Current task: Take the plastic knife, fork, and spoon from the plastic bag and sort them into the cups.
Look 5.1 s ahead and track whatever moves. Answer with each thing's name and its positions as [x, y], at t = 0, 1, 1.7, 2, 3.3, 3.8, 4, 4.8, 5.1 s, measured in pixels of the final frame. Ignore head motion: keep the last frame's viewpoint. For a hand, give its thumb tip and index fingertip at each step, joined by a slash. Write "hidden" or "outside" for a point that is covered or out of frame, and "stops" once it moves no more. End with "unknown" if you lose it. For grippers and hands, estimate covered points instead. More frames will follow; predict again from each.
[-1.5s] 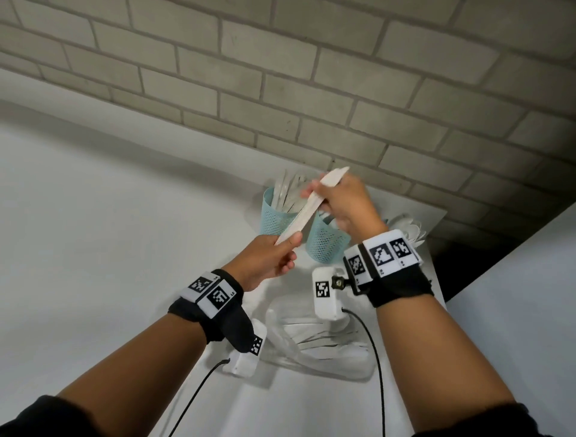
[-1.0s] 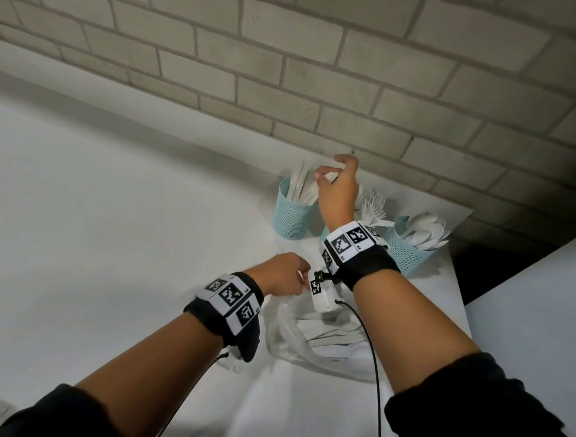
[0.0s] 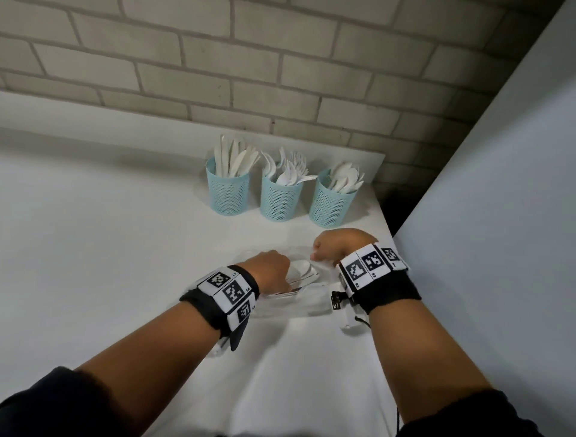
bunch of white plastic spoons: hidden hidden hidden [284, 228] [308, 217] [309, 212] [316, 211] [319, 206] [373, 147]
bunch of white plastic spoons: [299, 275] [283, 250] [267, 229] [266, 232] [266, 226] [267, 223] [270, 219] [278, 219] [277, 218]
left hand: [293, 283]/[282, 270] [290, 251]/[288, 262] [284, 217]/[289, 218] [282, 224]/[289, 225] [279, 211]/[290, 209] [280, 201]/[293, 207] [283, 198]/[297, 207] stops
right hand: [309, 257]/[320, 259] [322, 249]/[316, 252] [284, 202]/[279, 197] [291, 207]/[287, 201] [297, 191]/[294, 194] [300, 185]/[295, 184] [308, 181]/[303, 182] [318, 180]/[321, 170] [383, 130]/[391, 123]

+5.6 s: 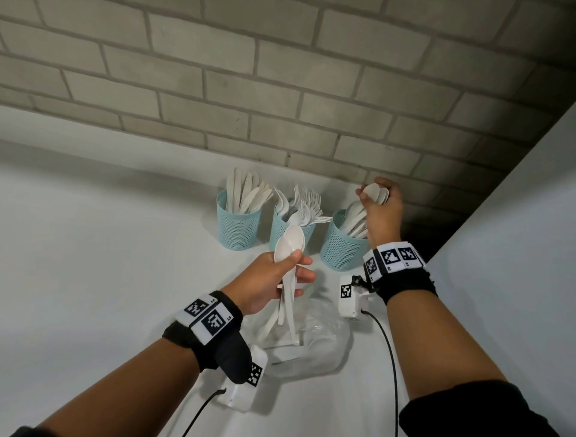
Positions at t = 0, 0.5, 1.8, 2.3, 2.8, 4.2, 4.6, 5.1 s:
clear plastic bag: [304, 341] [304, 341] [304, 341] [304, 341] [304, 341] [280, 350] [273, 345] [279, 346]
bunch of white plastic spoons: [364, 207] [358, 222] hidden hidden hidden hidden hidden hidden
bunch of white plastic spoons: [288, 273] [286, 276] [301, 267] [300, 267] [330, 243] hidden hidden hidden
white plastic knife: hidden hidden hidden hidden [278, 301] [221, 199] [215, 173] hidden
left hand: [300, 250]/[312, 261] [300, 262]/[312, 257] [313, 265]/[319, 266] [300, 256]/[309, 263] [301, 261]/[304, 255] [210, 178]/[211, 172] [216, 164]/[219, 161] [243, 200]/[226, 177]
right hand: [359, 194]/[372, 181] [364, 201]/[372, 185] [309, 229]/[304, 228] [304, 244]/[306, 223] [343, 220]/[346, 208] [300, 305]/[294, 303] [291, 346]/[291, 323] [300, 353]/[295, 322]

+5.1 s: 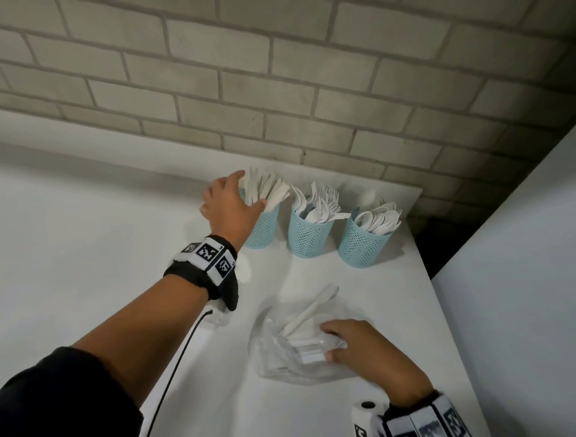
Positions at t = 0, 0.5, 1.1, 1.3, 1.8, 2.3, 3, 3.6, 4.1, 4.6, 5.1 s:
clear plastic bag: [301, 342] [330, 339] [330, 330] [328, 320] [319, 317] [318, 317] [314, 324] [306, 323] stops
pair of white plastic spoons: hidden hidden hidden hidden [319, 301] [313, 302] [308, 273] [313, 275] [319, 277] [354, 227] [396, 178]
white plastic knife: hidden hidden hidden hidden hidden hidden hidden [292, 278] [299, 282] [287, 265] [265, 210]
left hand: [261, 198]/[245, 176] [329, 340]/[308, 319] [324, 348]/[307, 319] [312, 336]/[303, 315] [305, 317]/[300, 310] [302, 313]/[286, 315] [310, 282]/[309, 292] [314, 267]/[324, 264] [318, 264]/[331, 274] [301, 243]/[313, 253] [264, 189]/[277, 177]
right hand: [322, 350]/[316, 319] [359, 311]/[355, 298] [365, 308]/[356, 300] [359, 302]/[351, 294] [353, 288]/[349, 279] [357, 295]/[351, 287] [353, 291]/[353, 283] [329, 249]/[339, 235] [332, 227]/[342, 234] [386, 213]/[385, 195] [427, 167]/[428, 152]

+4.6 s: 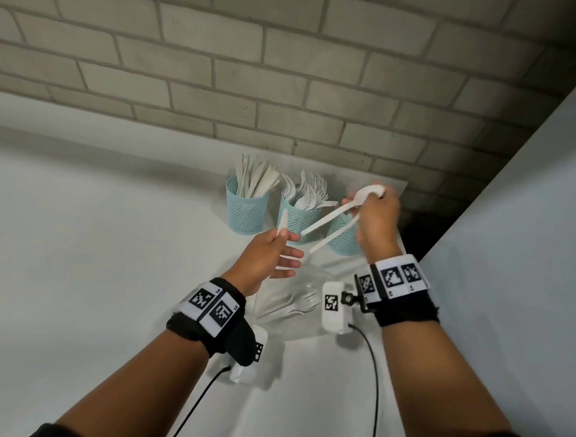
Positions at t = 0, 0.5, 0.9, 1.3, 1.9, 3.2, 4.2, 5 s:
pair of white plastic spoons: [340, 214] [382, 169] [344, 203] [345, 203] hidden hidden hidden hidden
white plastic knife: [275, 248] [255, 194] [237, 179] [212, 149] hidden hidden hidden hidden
white plastic spoon: hidden hidden hidden hidden hidden hidden [288, 254] [313, 249]
bunch of white plastic forks: [292, 308] [292, 308] [292, 308] [292, 308] [292, 308] [299, 302] [279, 266] [271, 250]
left hand: [288, 227]/[301, 238] [255, 173]/[267, 162] [228, 155]/[247, 154] [213, 142]/[216, 128] [246, 184]/[246, 186] [293, 315]/[277, 309] [300, 244]/[306, 257] [287, 234]/[292, 236]
right hand: [370, 202]/[370, 184] [410, 159]/[412, 145] [352, 190]/[342, 182] [360, 187]/[352, 174] [316, 249]/[309, 238] [319, 264]/[328, 285] [299, 221]/[298, 222] [345, 217]/[331, 215]

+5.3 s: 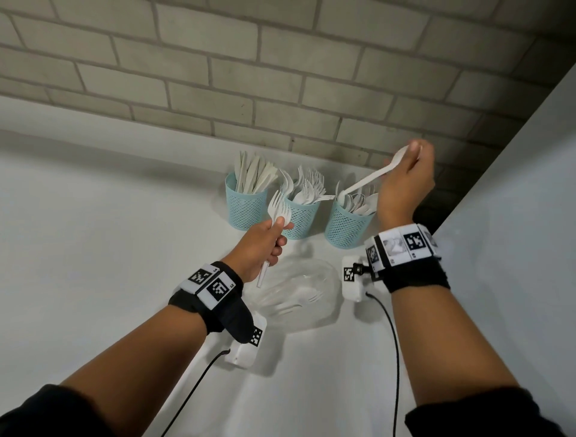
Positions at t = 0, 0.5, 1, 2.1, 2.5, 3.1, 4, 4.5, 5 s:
clear plastic bag: [299, 296] [299, 296] [299, 296] [299, 296] [299, 296] [299, 296] [300, 295] [300, 289] [295, 283]
white plastic spoon: [376, 174] [353, 196] hidden hidden hidden hidden hidden hidden hidden
bunch of white plastic forks: [274, 234] [278, 232] [290, 231] [300, 229] [304, 209] [297, 192] [311, 195] hidden hidden
white plastic fork: [300, 303] [300, 303] [300, 303] [300, 303] [300, 303] [300, 303] [300, 303] [300, 291] [275, 261]
left hand: [282, 215]/[292, 224] [277, 217]/[296, 229] [293, 222]/[303, 226] [296, 230]/[308, 231] [284, 228]/[287, 233] [255, 275]/[273, 275] [293, 315]/[286, 294] [282, 299]/[279, 296] [270, 272]/[269, 263]
right hand: [417, 146]/[400, 148] [359, 184]/[358, 188] [311, 186]/[310, 182] [316, 196]/[304, 190] [315, 190]/[311, 182] [302, 188]/[294, 171] [324, 293]/[309, 256] [330, 295]/[316, 249] [325, 294]/[311, 245]

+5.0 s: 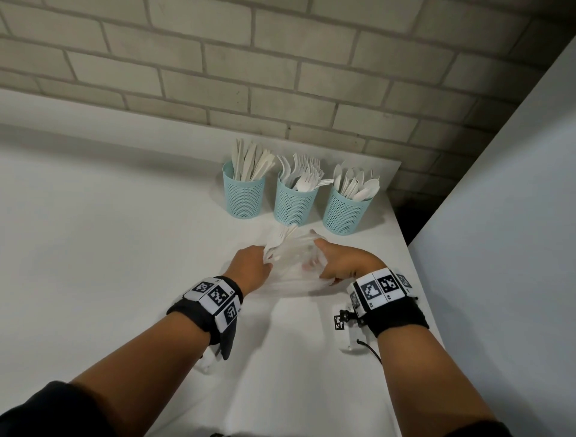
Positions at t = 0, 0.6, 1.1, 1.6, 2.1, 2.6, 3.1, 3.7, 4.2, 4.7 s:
bunch of white plastic knives: hidden [293, 257] [270, 233] [255, 204] [279, 217] [290, 227] [287, 232] [285, 164] [252, 162] [245, 160]
white plastic fork: [275, 245] [280, 249] [254, 233] [244, 208] [265, 219] [262, 227] [266, 230] [232, 214] [220, 210] [231, 193]
left hand: [270, 257]/[268, 250] [280, 264]/[274, 259] [272, 245]/[284, 247] [265, 202]/[279, 194] [283, 205]/[301, 206] [292, 220]/[304, 224] [281, 209]/[307, 234] [247, 193]/[270, 211] [221, 183]/[240, 202] [241, 190]/[252, 188]
right hand: [324, 278]/[310, 231] [316, 269]/[314, 232] [317, 276]/[308, 250] [324, 286]/[319, 256] [307, 215]/[316, 195] [298, 192]/[292, 189] [288, 200]/[286, 199] [288, 140]/[291, 139] [247, 155]/[249, 153] [249, 142]/[243, 136]

